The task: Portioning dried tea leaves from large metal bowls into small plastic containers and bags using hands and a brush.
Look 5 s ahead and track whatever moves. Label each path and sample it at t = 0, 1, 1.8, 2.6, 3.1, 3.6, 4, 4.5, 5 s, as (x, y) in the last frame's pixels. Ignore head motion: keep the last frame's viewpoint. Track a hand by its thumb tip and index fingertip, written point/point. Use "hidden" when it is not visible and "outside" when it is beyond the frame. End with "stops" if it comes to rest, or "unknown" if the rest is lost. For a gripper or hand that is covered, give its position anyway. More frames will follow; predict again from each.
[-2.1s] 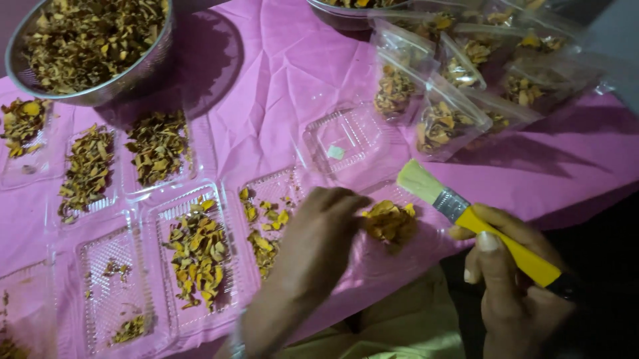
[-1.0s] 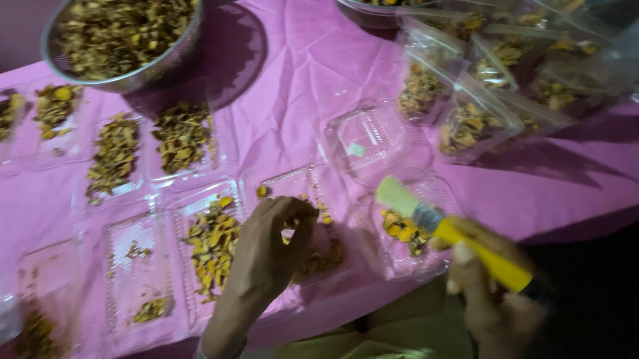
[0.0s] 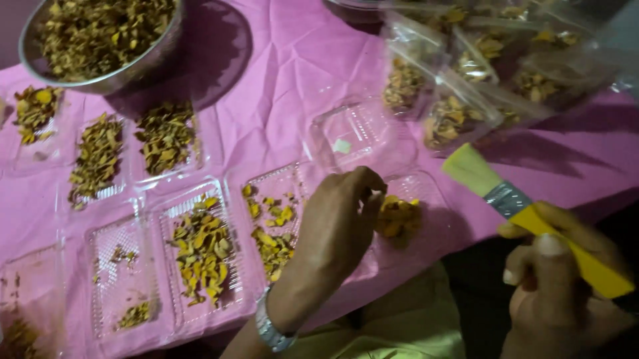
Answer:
yellow-handled paint brush: (539, 223) (457, 217) (355, 246) (508, 213) (482, 214) (463, 216) (454, 218) (424, 223) (474, 213)
left hand: (380, 196)/(384, 190) (279, 225)/(279, 204) (293, 218)/(290, 208) (389, 225)/(398, 204) (258, 214)/(255, 180) (238, 205)/(249, 193) (237, 207)/(247, 190) (240, 191)/(246, 191) (371, 206)/(369, 197)
right hand: (554, 238)/(548, 207) (465, 227)/(457, 199) (354, 260)/(343, 232) (523, 221)/(514, 196) (491, 223)/(482, 200) (470, 223)/(460, 200) (461, 226)/(451, 201) (433, 236)/(423, 205) (489, 226)/(479, 200)

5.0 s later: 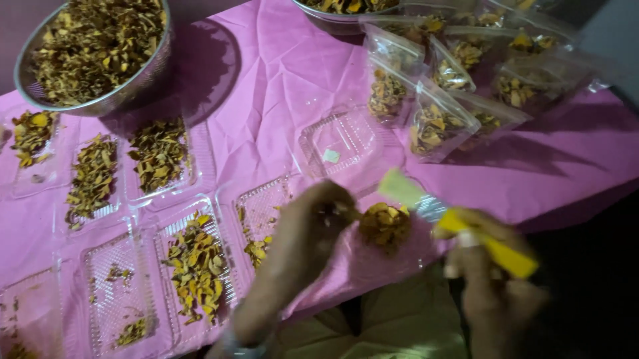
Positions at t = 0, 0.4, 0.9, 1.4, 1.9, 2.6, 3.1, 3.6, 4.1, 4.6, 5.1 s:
yellow-handled paint brush: (457, 223) (488, 224) (476, 224) (410, 240) (351, 269) (494, 225) (495, 220) (496, 220) (489, 221) (412, 253) (350, 264)
dried yellow leaf piece: hidden hidden hidden hidden hidden hidden hidden hidden hidden (267, 240) (273, 222)
left hand: (359, 219)/(356, 210) (326, 230)/(328, 222) (268, 263)/(268, 239) (271, 244)/(269, 248) (277, 230)/(275, 235) (359, 227)/(375, 217) (299, 271)/(295, 238) (260, 282)/(287, 242) (273, 275)/(297, 253) (275, 245)/(281, 246) (273, 233)/(275, 231)
right hand: (472, 236)/(462, 210) (500, 231)/(497, 208) (487, 233)/(481, 210) (421, 254)/(413, 228) (347, 275)/(338, 253) (507, 238)/(501, 209) (508, 232)/(505, 206) (508, 230)/(502, 205) (502, 233)/(497, 206) (421, 272)/(412, 239) (348, 273)/(341, 247)

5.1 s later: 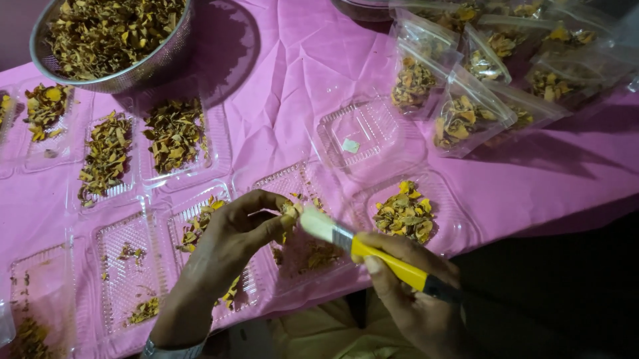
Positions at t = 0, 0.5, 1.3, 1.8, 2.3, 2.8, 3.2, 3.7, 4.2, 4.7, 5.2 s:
yellow-handled paint brush: (373, 254) (387, 249) (537, 225) (515, 224) (477, 229) (351, 259) (436, 230) (531, 223) (513, 221) (511, 218) (516, 214)
dried yellow leaf piece: hidden hidden hidden hidden hidden (276, 210) (311, 200) hidden hidden hidden hidden
left hand: (292, 220)/(293, 219) (299, 211)/(298, 210) (342, 226)/(352, 213) (306, 259)/(330, 234) (299, 258)/(310, 252) (280, 224)/(280, 215) (322, 213)/(316, 202) (386, 209)/(393, 207) (299, 234)/(300, 190) (325, 262)/(335, 228) (327, 268)/(336, 258)
right hand: (372, 264)/(364, 237) (389, 260)/(379, 237) (550, 236)/(546, 211) (527, 235)/(524, 211) (488, 243)/(475, 217) (350, 268)/(339, 244) (449, 249)/(445, 219) (545, 236)/(539, 207) (528, 231)/(521, 206) (522, 228)/(519, 203) (526, 222)/(528, 199)

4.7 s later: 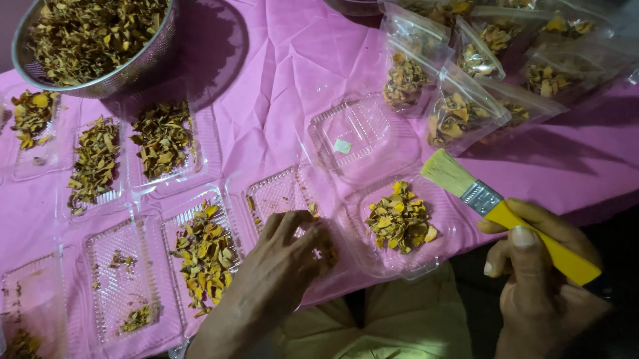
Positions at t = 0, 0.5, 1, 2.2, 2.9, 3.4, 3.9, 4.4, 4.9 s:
yellow-handled paint brush: (510, 219) (513, 215) (512, 204) (537, 214) (526, 221) (485, 230) (341, 273) (503, 231) (524, 233)
left hand: (321, 266)/(330, 231) (323, 273)/(332, 261) (319, 281)/(340, 261) (274, 261)/(296, 242) (310, 271)/(308, 266) (297, 259)/(299, 246) (266, 234)/(269, 231) (362, 223)/(377, 217) (325, 219)/(336, 209)
right hand: (522, 230)/(519, 204) (526, 224)/(528, 199) (529, 216)/(526, 192) (553, 224)/(550, 200) (538, 231)/(539, 205) (501, 245)/(493, 217) (339, 281)/(330, 259) (515, 241)/(509, 213) (538, 243)/(530, 218)

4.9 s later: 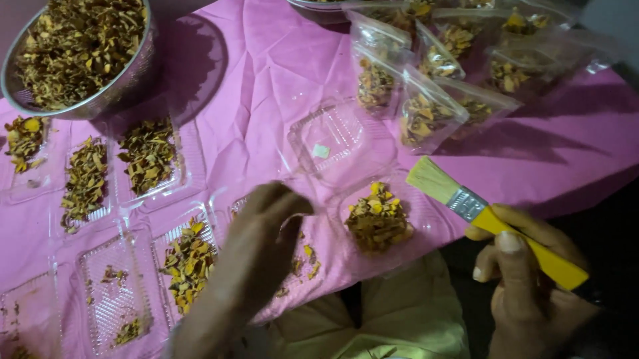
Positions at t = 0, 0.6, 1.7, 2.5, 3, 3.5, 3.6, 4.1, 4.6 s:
yellow-handled paint brush: (496, 224) (462, 214) (346, 257) (382, 240) (188, 295) (234, 269) (235, 277) stops
left hand: (306, 221)/(317, 211) (291, 268)/(294, 251) (274, 228)/(273, 229) (336, 238)/(320, 241) outside outside outside outside outside
right hand: (509, 233)/(503, 209) (496, 228)/(497, 201) (365, 273)/(353, 247) (436, 236)/(426, 200) (273, 284)/(235, 250) (331, 268)/(264, 247) (321, 267)/(268, 244) (279, 279)/(248, 255) (57, 343)/(79, 323)

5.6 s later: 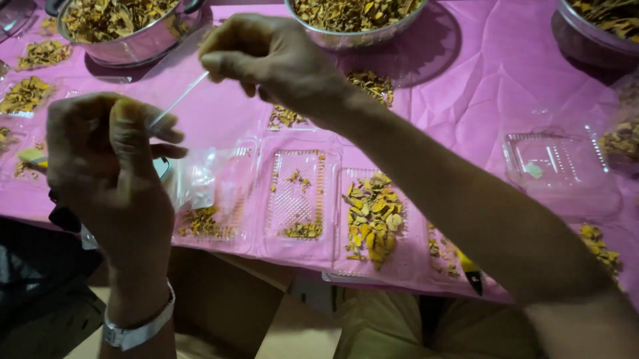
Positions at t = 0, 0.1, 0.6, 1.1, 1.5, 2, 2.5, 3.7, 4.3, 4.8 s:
empty clear zip bag: (195, 105) (218, 96) (348, 70) (392, 96) (392, 101) (404, 102) (434, 88) (425, 128) (488, 157) (500, 157)
left hand: (124, 103)/(125, 109) (152, 101)/(168, 106) (293, 138)/(293, 131) (335, 150)/(333, 160) (338, 151)/(332, 170) (359, 144)/(332, 117) (431, 133)/(413, 146) (440, 175)/(435, 188) (455, 170)/(476, 90) (446, 168)/(450, 126)
right hand: (212, 68)/(207, 61) (229, 34)/(232, 38) (405, 33)/(400, 45) (449, 78)/(451, 42) (453, 92)/(449, 73) (445, 119)/(444, 122) (420, 156)/(442, 160) (467, 130)/(458, 119) (468, 162)/(452, 152) (479, 155)/(465, 167)

